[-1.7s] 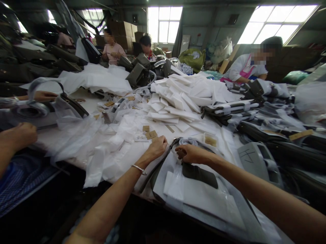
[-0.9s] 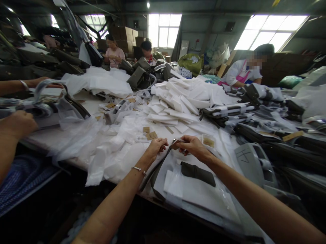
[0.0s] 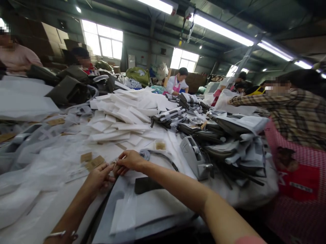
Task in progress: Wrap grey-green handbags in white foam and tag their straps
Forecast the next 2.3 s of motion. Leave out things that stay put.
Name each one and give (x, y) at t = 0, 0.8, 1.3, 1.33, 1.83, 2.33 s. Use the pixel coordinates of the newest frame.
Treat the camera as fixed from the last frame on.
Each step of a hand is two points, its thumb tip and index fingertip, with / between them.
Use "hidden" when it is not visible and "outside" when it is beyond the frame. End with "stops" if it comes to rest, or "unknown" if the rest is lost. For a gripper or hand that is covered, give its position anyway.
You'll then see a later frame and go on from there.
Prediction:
foam-wrapped grey-green handbag: (145, 200) (148, 200) (143, 196) (143, 196) (138, 196) (151, 211)
brown card tag: hidden (112, 171) (98, 156) (99, 157) (92, 165) (116, 196)
left hand: (118, 164)/(114, 167) (112, 167)/(112, 167) (99, 154)/(93, 156) (99, 154)/(94, 156) (97, 165)/(95, 165) (101, 191)/(95, 195)
right hand: (114, 164)/(117, 161) (116, 165)/(119, 165) (114, 174)/(114, 172) (114, 174)/(114, 171) (113, 176)/(112, 176) (179, 229)/(175, 236)

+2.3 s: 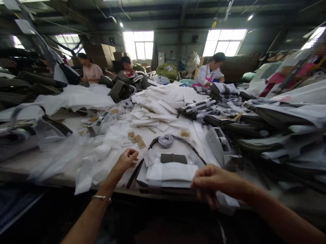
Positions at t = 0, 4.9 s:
right hand: (192, 182)/(189, 189) (164, 122)/(164, 119)

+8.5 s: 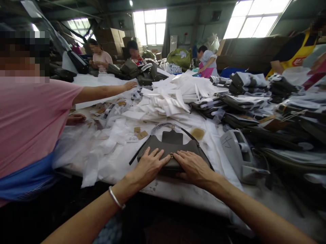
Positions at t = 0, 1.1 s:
left hand: (161, 163)/(171, 155) (162, 184)/(158, 159)
right hand: (179, 173)/(173, 156) (170, 164)/(166, 155)

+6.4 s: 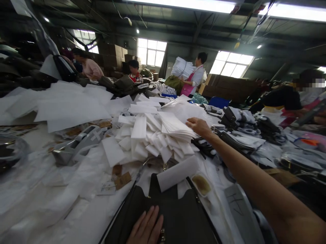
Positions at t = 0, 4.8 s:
grey-green handbag with gold clasp: (162, 217) (170, 231)
left hand: (158, 234)/(162, 218) (129, 237)/(140, 210)
right hand: (186, 124)/(187, 121) (183, 229)/(175, 218)

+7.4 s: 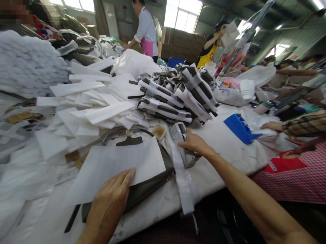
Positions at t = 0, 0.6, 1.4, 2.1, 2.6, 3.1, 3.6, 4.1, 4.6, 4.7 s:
grey-green handbag with gold clasp: (130, 175) (130, 175) (134, 177) (134, 175) (136, 173) (133, 173) (134, 172) (132, 178) (132, 181) (132, 183)
white foam sheet: (120, 166) (115, 173) (128, 168) (131, 167) (133, 167) (130, 167) (128, 168) (128, 174) (127, 175) (127, 178)
left hand: (123, 185)/(133, 171) (132, 179)/(138, 170) (126, 195)/(135, 185) (134, 195)/(136, 184) (133, 194)/(135, 183) (124, 196)/(135, 182) (108, 211)/(129, 189) (122, 218)/(127, 204) (128, 194)/(129, 193) (131, 198)/(129, 193)
right hand: (179, 143)/(186, 130) (142, 188)/(133, 167) (146, 179)/(134, 179) (142, 206)/(131, 181) (145, 186)/(135, 185) (148, 180)/(135, 184) (148, 185)/(132, 178) (138, 218)/(129, 190) (133, 185)/(129, 186) (131, 193)/(131, 195)

